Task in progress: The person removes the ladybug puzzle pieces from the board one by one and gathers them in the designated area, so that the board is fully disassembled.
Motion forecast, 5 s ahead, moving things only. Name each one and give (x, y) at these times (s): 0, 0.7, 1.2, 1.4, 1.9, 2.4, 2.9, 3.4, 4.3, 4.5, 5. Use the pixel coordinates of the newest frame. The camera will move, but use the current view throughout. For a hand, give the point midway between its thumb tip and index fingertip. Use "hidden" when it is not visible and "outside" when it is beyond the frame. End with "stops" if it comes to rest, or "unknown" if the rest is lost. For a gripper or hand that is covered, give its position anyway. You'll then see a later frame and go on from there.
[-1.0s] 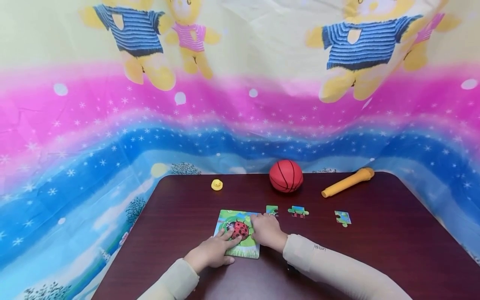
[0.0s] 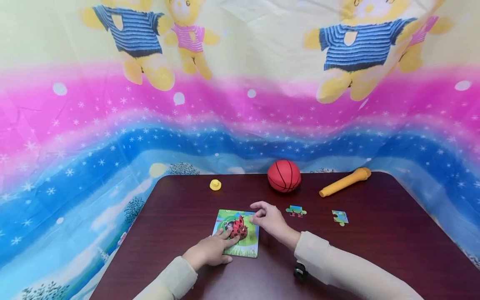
red and light green puzzle piece: (244, 226) (277, 219) (302, 222) (312, 224) (327, 229) (342, 237) (345, 237) stops
right hand: (251, 216) (287, 214) (310, 217) (319, 219) (333, 224) (348, 233) (351, 233) (334, 219) (279, 231) (265, 228) (247, 232)

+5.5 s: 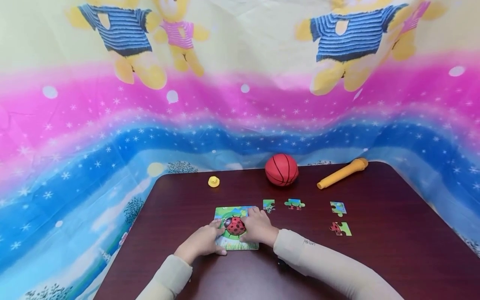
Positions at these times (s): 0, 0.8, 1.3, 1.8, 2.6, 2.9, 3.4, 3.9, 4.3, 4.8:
red black-spotted puzzle piece: (236, 226) (236, 225) (235, 223) (257, 216) (295, 217) (297, 220) (299, 223) stops
right hand: (242, 233) (243, 225) (240, 221) (261, 210) (302, 212) (305, 218) (305, 219) (303, 221) (293, 212) (271, 213)

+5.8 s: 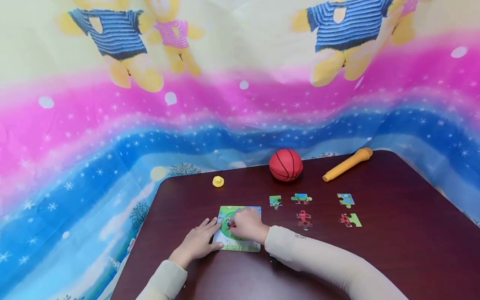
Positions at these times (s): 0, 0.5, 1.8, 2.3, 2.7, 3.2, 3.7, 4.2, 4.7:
square ladybug puzzle board: (239, 228) (239, 228) (237, 227) (237, 227) (237, 227) (235, 229) (228, 228) stops
green ladybug-head puzzle piece: (226, 225) (226, 225) (223, 224) (223, 223) (223, 222) (228, 219) (253, 216) (271, 221) (275, 219)
left hand: (224, 235) (223, 235) (223, 230) (221, 228) (221, 229) (219, 229) (212, 231) stops
right hand: (234, 232) (228, 234) (232, 224) (228, 222) (227, 223) (235, 216) (259, 212) (276, 215) (284, 212)

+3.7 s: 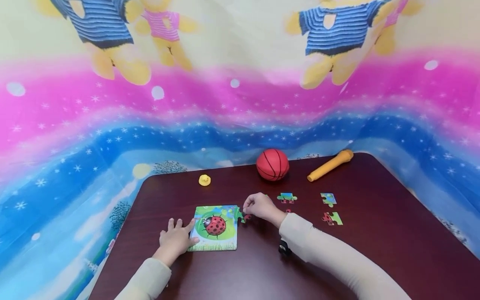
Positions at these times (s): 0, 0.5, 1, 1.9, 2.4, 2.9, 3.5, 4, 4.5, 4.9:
green ladybug-head puzzle piece: (241, 215) (259, 220) (262, 218) (259, 220) (263, 220) stops
left hand: (198, 230) (198, 230) (198, 231) (198, 233) (210, 240) stops
right hand: (247, 211) (263, 215) (271, 211) (261, 222) (236, 234) (234, 239) (234, 236) (237, 239) (236, 239) (234, 230)

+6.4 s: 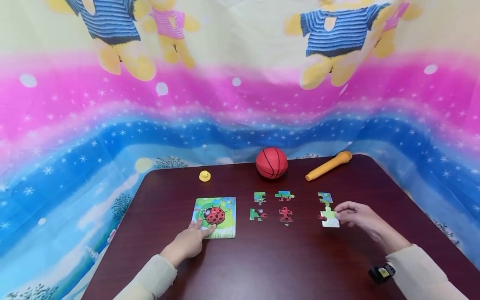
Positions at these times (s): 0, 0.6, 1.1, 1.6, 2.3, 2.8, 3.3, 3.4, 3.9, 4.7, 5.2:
green and white corner puzzle piece: (330, 218) (339, 234) (340, 238) (341, 240) (337, 235) stops
right hand: (337, 215) (345, 231) (347, 234) (347, 234) (323, 215) (290, 229) (273, 224) (266, 225) (268, 225) (223, 224) (220, 231)

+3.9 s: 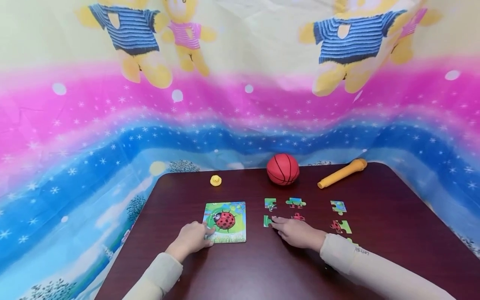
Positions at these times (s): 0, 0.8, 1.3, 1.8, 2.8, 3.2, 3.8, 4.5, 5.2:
green and white edge puzzle piece: (224, 237) (224, 237) (224, 237) (222, 237) (225, 226) (253, 225) (291, 243) (296, 244) hidden
left hand: (217, 238) (216, 238) (216, 238) (216, 237) (216, 237) (217, 235) (213, 231) stops
right hand: (277, 231) (233, 228) (230, 235) (230, 233) (231, 220) (260, 219) (299, 237) (306, 239) (286, 245)

